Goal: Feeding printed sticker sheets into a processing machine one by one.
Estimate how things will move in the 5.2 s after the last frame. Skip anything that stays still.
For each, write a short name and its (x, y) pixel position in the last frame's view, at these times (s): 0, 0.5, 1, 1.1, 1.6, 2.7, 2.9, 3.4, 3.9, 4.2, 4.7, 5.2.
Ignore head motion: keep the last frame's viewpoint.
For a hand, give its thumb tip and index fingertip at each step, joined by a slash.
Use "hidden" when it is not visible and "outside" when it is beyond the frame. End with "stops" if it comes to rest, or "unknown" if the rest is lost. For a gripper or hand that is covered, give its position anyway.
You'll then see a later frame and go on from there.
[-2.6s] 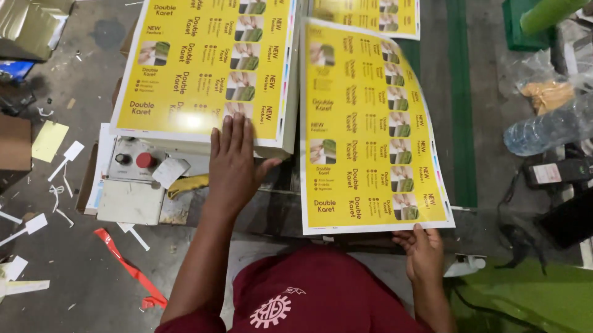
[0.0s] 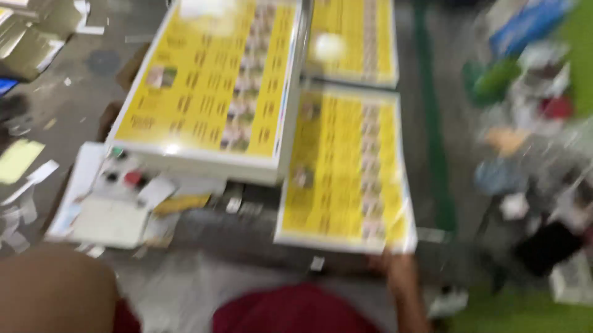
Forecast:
yellow printed sticker sheet: (347, 166) (342, 118) (343, 22) (344, 28) outside outside outside outside outside outside outside hidden
yellow printed sticker sheet: (218, 72) (218, 72) (218, 72) (218, 72) (213, 37) (362, 66) (365, 83) (357, 56) outside stops
yellow printed sticker sheet: hidden hidden hidden hidden hidden (208, 33) (208, 33) (213, 26) (262, 52) (317, 69) (368, 120) (359, 92)
right hand: (385, 236)/(391, 217) (383, 198)/(387, 193) (382, 111)/(382, 106) (379, 106)/(378, 101) (365, 121)/(380, 103) (384, 171)/(381, 165) (386, 168)/(383, 166) (376, 125)/(373, 124) (337, 154)/(329, 153) (379, 168)/(373, 160) (409, 207)/(404, 204) (394, 169)/(390, 168)

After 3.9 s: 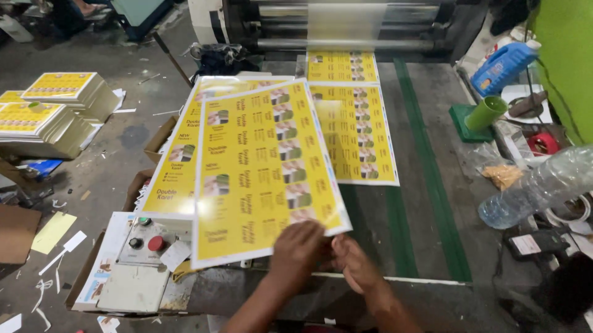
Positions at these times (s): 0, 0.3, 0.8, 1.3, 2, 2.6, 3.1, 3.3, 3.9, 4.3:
yellow printed sticker sheet: (264, 171) (309, 184) (363, 211) (352, 186) (345, 108) stops
yellow printed sticker sheet: (181, 148) (181, 148) (181, 148) (239, 156) (268, 189) (351, 207) (361, 212) (355, 209) (354, 110) (354, 110)
yellow printed sticker sheet: hidden hidden hidden hidden (179, 153) (179, 153) (233, 153) (235, 156) (243, 166) (287, 180)
left hand: (319, 242)/(320, 226) (316, 260)/(313, 233) (260, 235)/(252, 216) (251, 233)/(254, 220) (310, 258)/(309, 243) (265, 233)/(244, 204) (243, 228)/(244, 214) (252, 234)/(254, 220) (267, 245)/(270, 227) (338, 267)/(334, 243)
right hand: (338, 241)/(331, 239) (381, 253)/(374, 244) (420, 291)/(415, 288) (398, 249)/(395, 247) (323, 249)/(315, 240) (428, 297)/(421, 288) (425, 307)/(421, 300) (418, 301)/(414, 295) (402, 261)/(403, 254) (353, 268)/(344, 260)

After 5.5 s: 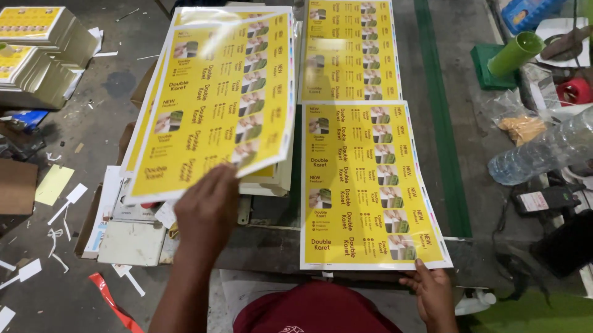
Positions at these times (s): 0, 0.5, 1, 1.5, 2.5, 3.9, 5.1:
yellow printed sticker sheet: (369, 183) (357, 156) (353, 53) (353, 53) (353, 53) (353, 53) hidden
yellow printed sticker sheet: (218, 104) (237, 116) (276, 136) (355, 151) (365, 182) (363, 42) (363, 42)
yellow printed sticker sheet: hidden (167, 102) (167, 102) (167, 102) (235, 103) (336, 158) (362, 181)
yellow printed sticker sheet: hidden hidden hidden hidden hidden (210, 92) (232, 109)
left hand: (232, 175)/(232, 169) (264, 195)/(264, 182) (312, 222)/(312, 206) (280, 187)/(276, 170) (261, 192)/(264, 174) (289, 195)/(285, 179) (265, 197)/(267, 180)
right hand: (420, 262)/(416, 259) (396, 230)/(394, 224) (369, 238)/(364, 224) (400, 241)/(393, 232) (405, 266)/(397, 263) (400, 241)/(395, 231) (406, 265)/(399, 264)

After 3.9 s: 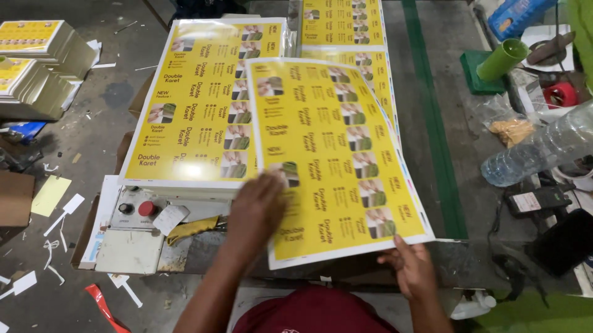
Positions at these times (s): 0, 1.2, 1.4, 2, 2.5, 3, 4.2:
yellow printed sticker sheet: (332, 157) (359, 180) (355, 172) (344, 52) stops
yellow printed sticker sheet: (208, 97) (231, 112) (232, 115) (247, 134) (302, 149) (355, 170) (350, 150)
yellow printed sticker sheet: hidden hidden hidden (204, 96) (204, 96) (204, 96) (222, 115)
left hand: (287, 197)/(283, 181) (264, 199)/(266, 182) (264, 198)/(264, 183) (289, 216)/(290, 200) (328, 236)/(323, 211) (266, 203)/(240, 171) (254, 196)/(252, 186)
right hand: (398, 240)/(392, 231) (405, 265)/(398, 264) (394, 252)/(389, 249) (372, 237)/(367, 227) (372, 234)/(366, 223) (412, 260)/(407, 252) (394, 235)/(393, 226)

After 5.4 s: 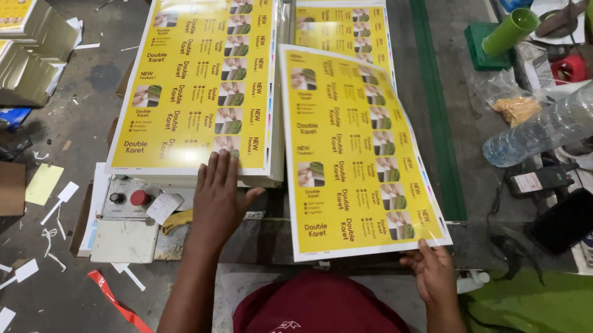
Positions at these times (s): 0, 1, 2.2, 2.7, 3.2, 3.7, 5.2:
yellow printed sticker sheet: (357, 155) (349, 156) (344, 40) (344, 40) (344, 40) (344, 40) hidden
yellow printed sticker sheet: (199, 81) (215, 101) (316, 154) (365, 166) (355, 170) (351, 138) (342, 39)
yellow printed sticker sheet: hidden hidden (185, 86) (204, 90) (214, 104) (215, 107) (358, 169)
left hand: (260, 189)/(232, 158) (256, 188)/(254, 174) (276, 193)/(272, 177) (247, 191)/(236, 167) (255, 188)/(253, 174) (261, 188)/(262, 177) (241, 189)/(235, 172)
right hand: (423, 243)/(418, 235) (397, 237)/(393, 233) (398, 229)/(391, 222) (418, 248)/(412, 243) (402, 252)/(397, 247) (392, 213)/(391, 208) (417, 249)/(412, 244)

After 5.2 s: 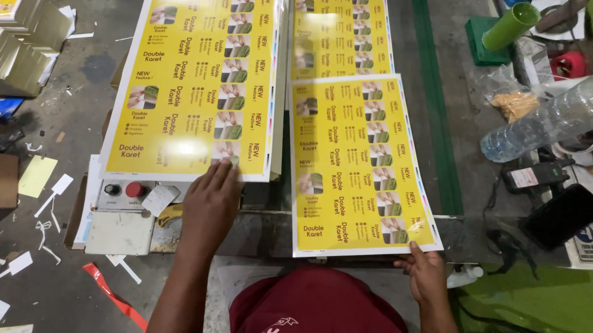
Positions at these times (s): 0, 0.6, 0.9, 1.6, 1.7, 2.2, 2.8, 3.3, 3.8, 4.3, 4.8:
yellow printed sticker sheet: (358, 165) (351, 164) (349, 140) (347, 36) (347, 36) (347, 36) (347, 36) (347, 36) (347, 36) (347, 36) hidden
yellow printed sticker sheet: (196, 85) (215, 94) (214, 95) (279, 139) (288, 142) (357, 158) (355, 168) (347, 147) (358, 116) stops
yellow printed sticker sheet: hidden hidden hidden (165, 80) (165, 80) (165, 80) (200, 94) (207, 97) (235, 113) (296, 140) (347, 161)
left hand: (239, 184)/(234, 167) (251, 181)/(248, 169) (252, 179)/(251, 170) (344, 241)/(342, 219) (333, 234)/(333, 213) (260, 180)/(234, 152) (244, 171)/(243, 160) (252, 181)/(250, 168) (295, 208)/(294, 193) (306, 210)/(301, 196) (257, 188)/(231, 159)
right hand: (414, 245)/(409, 240) (397, 245)/(392, 243) (392, 215)/(391, 209) (353, 227)/(342, 218) (365, 224)/(355, 216) (415, 245)/(410, 241) (409, 253)/(405, 250) (393, 230)/(390, 225) (368, 233)/(363, 220) (382, 223)/(374, 217) (418, 248)/(413, 241)

